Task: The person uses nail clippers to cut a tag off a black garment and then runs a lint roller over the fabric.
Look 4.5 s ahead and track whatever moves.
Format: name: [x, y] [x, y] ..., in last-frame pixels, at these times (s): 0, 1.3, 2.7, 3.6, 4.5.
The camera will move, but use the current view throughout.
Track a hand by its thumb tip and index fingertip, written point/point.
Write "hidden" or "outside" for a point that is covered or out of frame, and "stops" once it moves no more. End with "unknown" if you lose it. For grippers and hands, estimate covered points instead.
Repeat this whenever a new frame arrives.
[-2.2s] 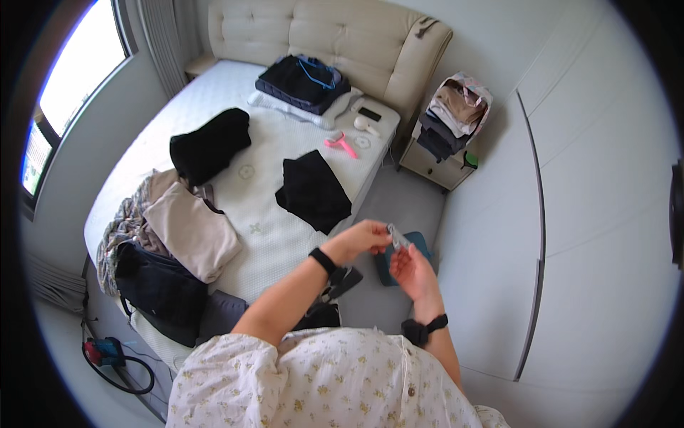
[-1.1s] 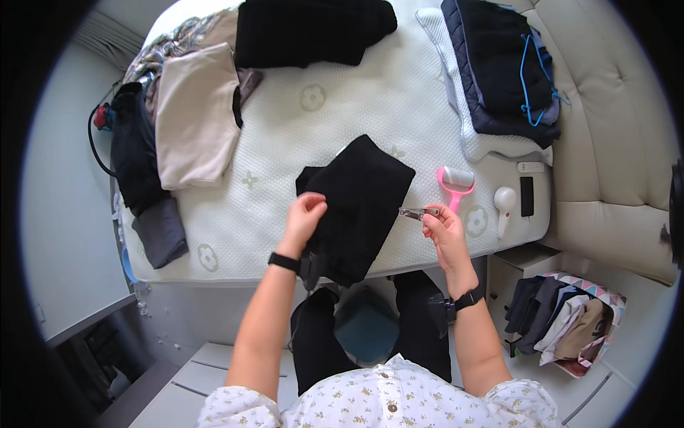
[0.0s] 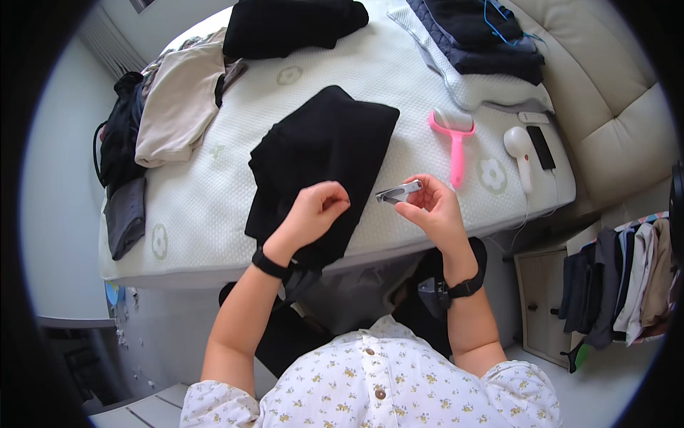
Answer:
silver nail clippers: [399, 193] [374, 201] [373, 197] [353, 186] [355, 186]
left hand: [346, 205]/[344, 205] [352, 199]/[351, 197] [355, 192]/[356, 193] [336, 181]/[338, 179] [339, 189]/[340, 187]
right hand: [397, 207]/[405, 186] [378, 205]/[382, 190] [378, 205]/[385, 188] [355, 205]/[360, 175] [365, 187]/[369, 175]

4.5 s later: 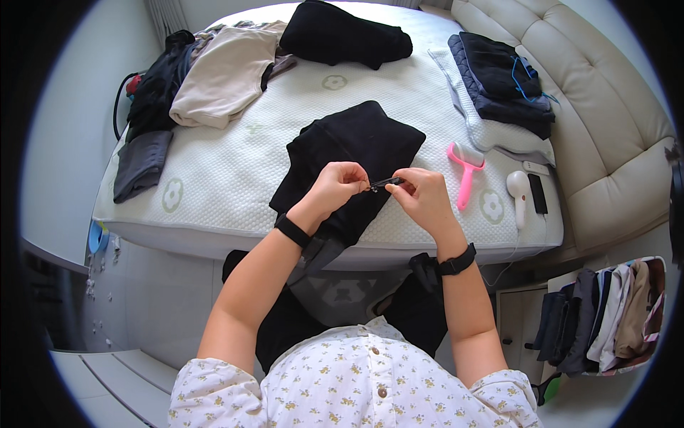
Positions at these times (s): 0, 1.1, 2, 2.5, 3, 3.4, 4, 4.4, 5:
silver nail clippers: [384, 184] [401, 197] [407, 191] [420, 184] [385, 193] [400, 199] [404, 201] [401, 202] [372, 208]
black garment with white tag: [347, 160] [351, 170] [349, 174] [351, 177] stops
left hand: [366, 186]/[367, 184] [342, 198]/[343, 200] [307, 139]/[309, 141] [308, 194]/[301, 195] [323, 258]/[312, 251] [322, 198]/[315, 186] [329, 200]/[329, 198] [337, 203]/[335, 199] [330, 197]/[329, 198]
right hand: [392, 186]/[397, 178] [421, 199]/[403, 207] [428, 194]/[407, 199] [443, 187]/[422, 191] [410, 196]/[386, 199] [423, 203]/[398, 206] [427, 208]/[405, 211] [423, 211]/[402, 210] [379, 226]/[378, 208]

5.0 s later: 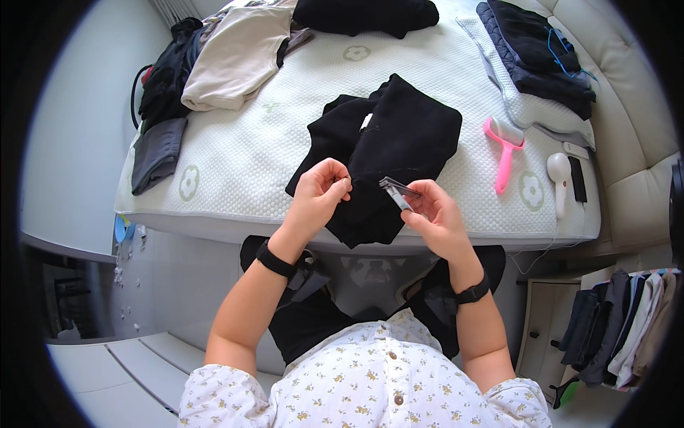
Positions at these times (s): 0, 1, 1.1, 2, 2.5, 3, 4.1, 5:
silver nail clippers: [398, 193] [371, 182] [371, 181] [422, 167] [440, 174] [431, 170] [467, 164] [449, 130]
black garment with white tag: [377, 158] [377, 156] [377, 156] [373, 161] [383, 160] [380, 157] [393, 154] [372, 170]
left hand: [350, 180]/[349, 181] [346, 179]/[347, 178] [346, 179]/[347, 178] [247, 148]/[243, 149] [362, 136]/[353, 137] [353, 118]/[351, 122] [389, 155]/[384, 153] [375, 223]/[367, 203]
right hand: [406, 213]/[405, 193] [388, 196]/[389, 174] [388, 195]/[389, 175] [421, 185]/[426, 170] [440, 192]/[445, 176] [434, 187]/[439, 171] [462, 181]/[455, 164] [465, 150]/[457, 149]

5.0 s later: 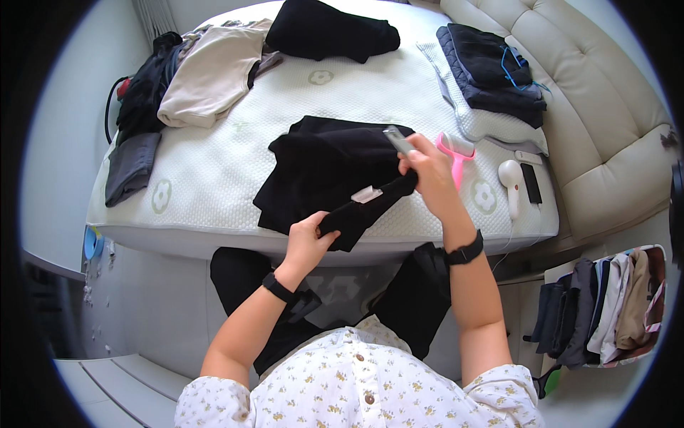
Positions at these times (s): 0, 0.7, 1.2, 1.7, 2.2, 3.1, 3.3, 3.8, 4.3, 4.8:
silver nail clippers: [400, 141] [398, 194] [381, 226] [389, 231] [398, 213] [409, 231] [363, 212] [344, 209] [346, 207] [342, 200]
black garment with white tag: [333, 180] [326, 202] [325, 209] [325, 197] [317, 197] [320, 194] [319, 195] [313, 194] stops
left hand: [337, 231]/[330, 212] [270, 208]/[278, 185] [336, 203]/[331, 184] [336, 219]/[316, 231] [326, 224]/[336, 224] [336, 226]/[353, 231] [335, 228]/[351, 236] [338, 238]/[351, 242] [330, 234]/[339, 241] [329, 236]/[335, 245]
right hand: [414, 157]/[408, 158] [399, 198]/[391, 201] [382, 241]/[386, 227] [387, 249]/[389, 229] [391, 228]/[393, 209] [385, 243]/[391, 214] [358, 229]/[361, 209] [346, 228]/[346, 209] [347, 226]/[346, 206] [341, 219]/[338, 200]

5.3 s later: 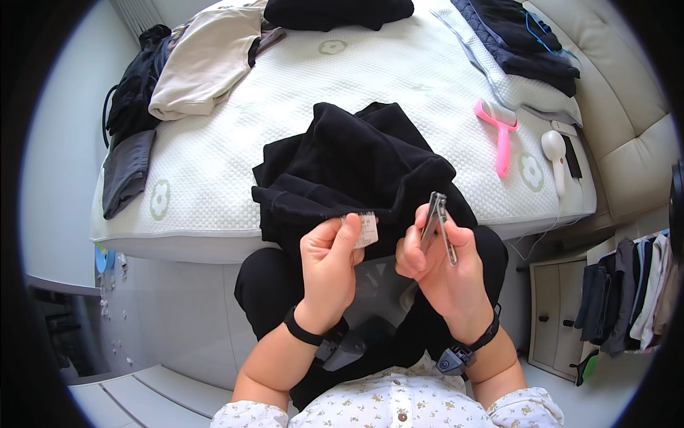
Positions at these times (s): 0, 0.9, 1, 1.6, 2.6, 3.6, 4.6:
silver nail clippers: [438, 225] [391, 246] [391, 249] [393, 252] [392, 251] [393, 242] [387, 241]
left hand: [351, 216]/[370, 225] [355, 218]/[369, 230] [355, 219]/[369, 233] [363, 229]/[376, 242] [365, 231]/[374, 246] [363, 229]/[379, 239] [383, 231]/[388, 230]
right hand: [451, 218]/[421, 220] [386, 259]/[383, 249] [388, 260]/[384, 251] [389, 263]/[383, 254] [390, 261]/[381, 256] [389, 254]/[379, 246] [380, 262]/[381, 248]

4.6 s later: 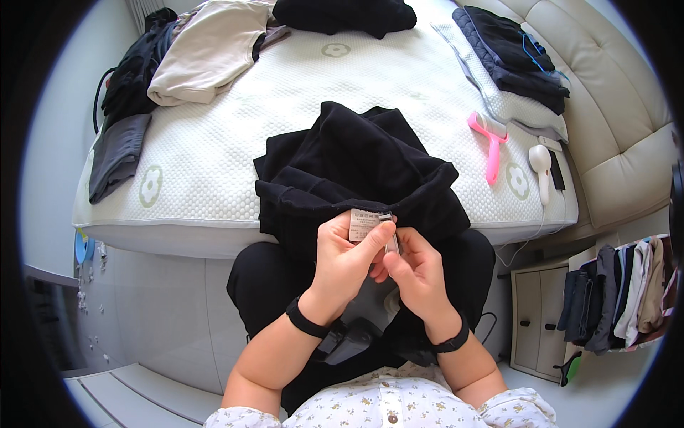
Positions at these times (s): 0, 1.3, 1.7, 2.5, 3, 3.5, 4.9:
silver nail clippers: [390, 235] [392, 242] [392, 240] [396, 243] [397, 244] [396, 245] [394, 249]
left hand: [390, 224]/[393, 224] [368, 226]/[374, 226] [370, 229]/[376, 231] [372, 230]/[375, 234] [376, 233]/[377, 236] [374, 232]/[378, 237] [377, 238]/[379, 242]
right hand: [384, 255]/[383, 243] [386, 268]/[387, 252] [387, 269]/[386, 255] [392, 269]/[385, 261] [392, 269]/[385, 263] [389, 270]/[385, 261] [383, 276]/[385, 265]

